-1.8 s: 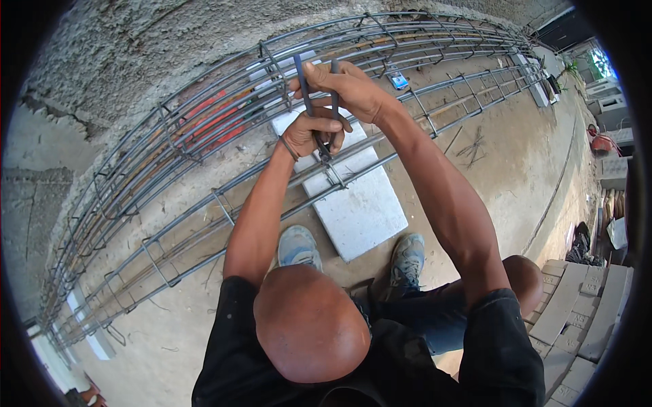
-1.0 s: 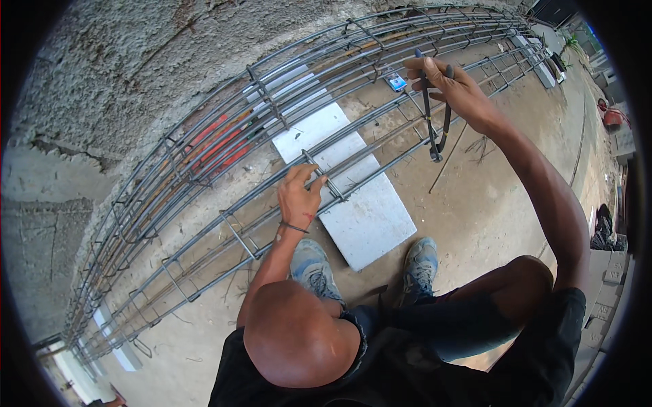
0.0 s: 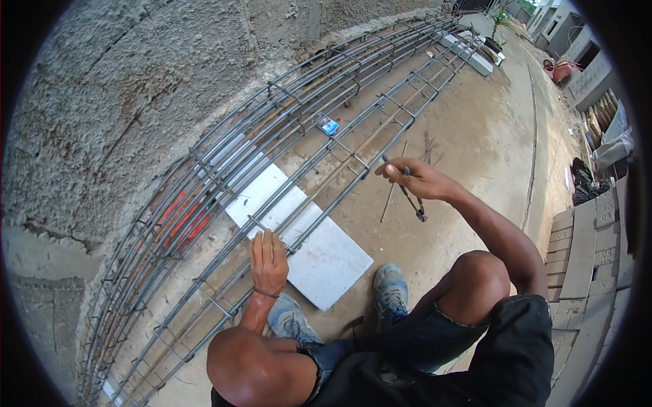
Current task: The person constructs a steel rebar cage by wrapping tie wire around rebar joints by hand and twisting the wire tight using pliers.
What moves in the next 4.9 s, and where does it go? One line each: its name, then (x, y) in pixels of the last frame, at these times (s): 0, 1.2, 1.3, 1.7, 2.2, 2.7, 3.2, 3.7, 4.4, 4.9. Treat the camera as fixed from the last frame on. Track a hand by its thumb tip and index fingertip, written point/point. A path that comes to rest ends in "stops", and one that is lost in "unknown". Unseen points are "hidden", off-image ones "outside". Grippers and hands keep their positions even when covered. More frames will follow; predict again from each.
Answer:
tie-wire pliers with dark handles: (405, 190) (414, 252) (413, 247) (407, 243) (397, 237) (341, 245) stops
thin piece of tie wire: hidden hidden hidden hidden hidden hidden (270, 317) (221, 318) (224, 324) (251, 305)
left hand: (283, 245)/(275, 235) (308, 216)/(294, 200) (309, 222)/(295, 201) (306, 232)/(294, 210) (293, 245)/(277, 219) (233, 391)/(230, 387) (207, 378)/(202, 371) (217, 345)/(213, 320) (213, 332)/(214, 326) (226, 313)/(224, 313)
right hand: (389, 168)/(381, 172) (400, 244)/(402, 239) (401, 243)/(403, 238) (400, 241)/(399, 237) (370, 224)/(372, 222) (311, 296)/(291, 292) (281, 301)/(277, 300) (240, 316)/(240, 305) (241, 327)/(235, 317) (272, 299)/(265, 296)

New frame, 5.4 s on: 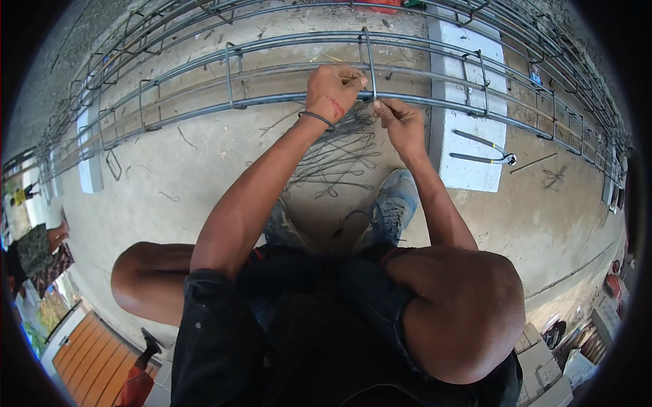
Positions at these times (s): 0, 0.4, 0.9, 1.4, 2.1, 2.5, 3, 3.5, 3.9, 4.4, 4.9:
thin piece of tie wire: (371, 97) (373, 104) (376, 105) (376, 107) (371, 100) (374, 107) (369, 111) (361, 101) (369, 115) (361, 105) (363, 104)
left hand: (367, 82)/(361, 80) (359, 92)/(359, 89) (365, 122)/(373, 109) (371, 104)/(366, 111) (378, 109)/(367, 108) (368, 95)/(361, 103) (369, 106)/(358, 107) (381, 131)/(375, 134) (378, 134)/(376, 140) (351, 100)/(356, 108) (372, 101)/(367, 115)
right hand: (378, 106)/(375, 104) (385, 111)/(384, 113) (385, 114)/(382, 121) (395, 122)/(389, 124) (376, 96)/(383, 105) (386, 102)/(380, 107) (372, 110)/(366, 119) (355, 120)/(361, 119) (375, 96)/(370, 117) (363, 121)/(366, 110) (462, 136)/(468, 150)

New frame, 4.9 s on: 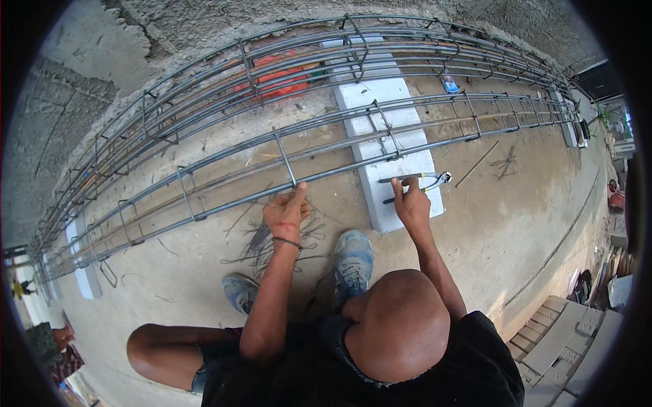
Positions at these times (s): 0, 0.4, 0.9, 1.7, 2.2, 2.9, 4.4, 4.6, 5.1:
tie-wire pliers with dark handles: (417, 185) (417, 194) (333, 221) (321, 228) (324, 231) (334, 211) (324, 217) (345, 198) (343, 198)
left hand: (302, 184)/(303, 196) (306, 186)/(307, 189) (304, 196)/(304, 192) (303, 198)/(296, 196) (303, 198)/(299, 195) (318, 183)/(324, 195) (319, 187)/(332, 193) (337, 170)/(349, 169) (339, 176)/(343, 185)
right hand: (392, 180)/(404, 189) (417, 188)/(423, 190) (360, 249)/(332, 225) (346, 260)/(319, 237) (341, 260)/(316, 235) (350, 237)/(350, 220) (357, 243)/(355, 233) (389, 202)/(385, 185) (379, 223)/(378, 197)

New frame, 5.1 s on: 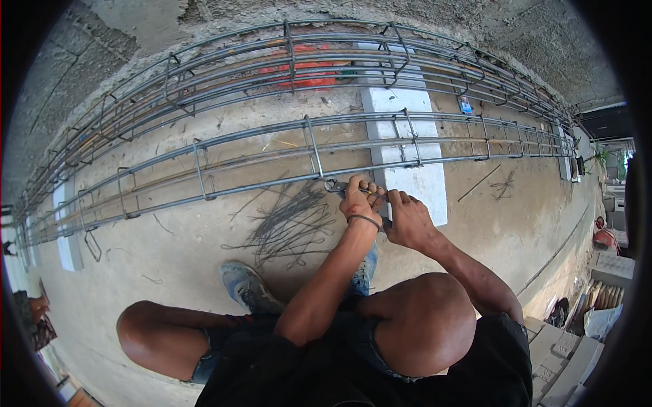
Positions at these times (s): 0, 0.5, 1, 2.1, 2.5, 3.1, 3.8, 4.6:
tie-wire pliers with dark handles: (367, 195) (355, 213) (366, 217) (369, 199) (369, 207) (367, 205) (364, 200) (355, 215)
left hand: (358, 174)/(361, 183) (359, 189)/(363, 193) (360, 179)/(353, 198) (356, 168)/(366, 169) (357, 179)/(353, 192) (351, 181)/(356, 178) (354, 178)/(356, 174) (337, 186)/(341, 195)
right hand: (391, 224)/(392, 199) (369, 244)/(364, 246) (377, 244)/(378, 238) (404, 216)/(401, 204) (390, 230)/(373, 217) (387, 231)/(375, 219) (384, 224)/(390, 218) (376, 243)/(382, 239)

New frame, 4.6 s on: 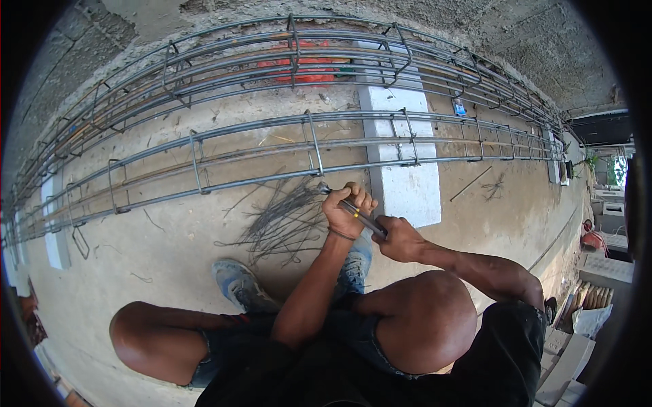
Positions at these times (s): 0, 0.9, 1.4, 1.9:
tie-wire pliers with dark handles: (354, 212) (404, 219) (419, 201) (419, 201)
thin piece of tie wire: (322, 182) (357, 166) (374, 181) (374, 171)
left hand: (337, 182)/(340, 191) (369, 179)/(366, 176) (375, 190)/(381, 190) (376, 183)/(377, 185)
right hand: (373, 240)/(379, 236) (415, 245)/(408, 227) (375, 170)/(365, 170) (371, 160)/(367, 164)

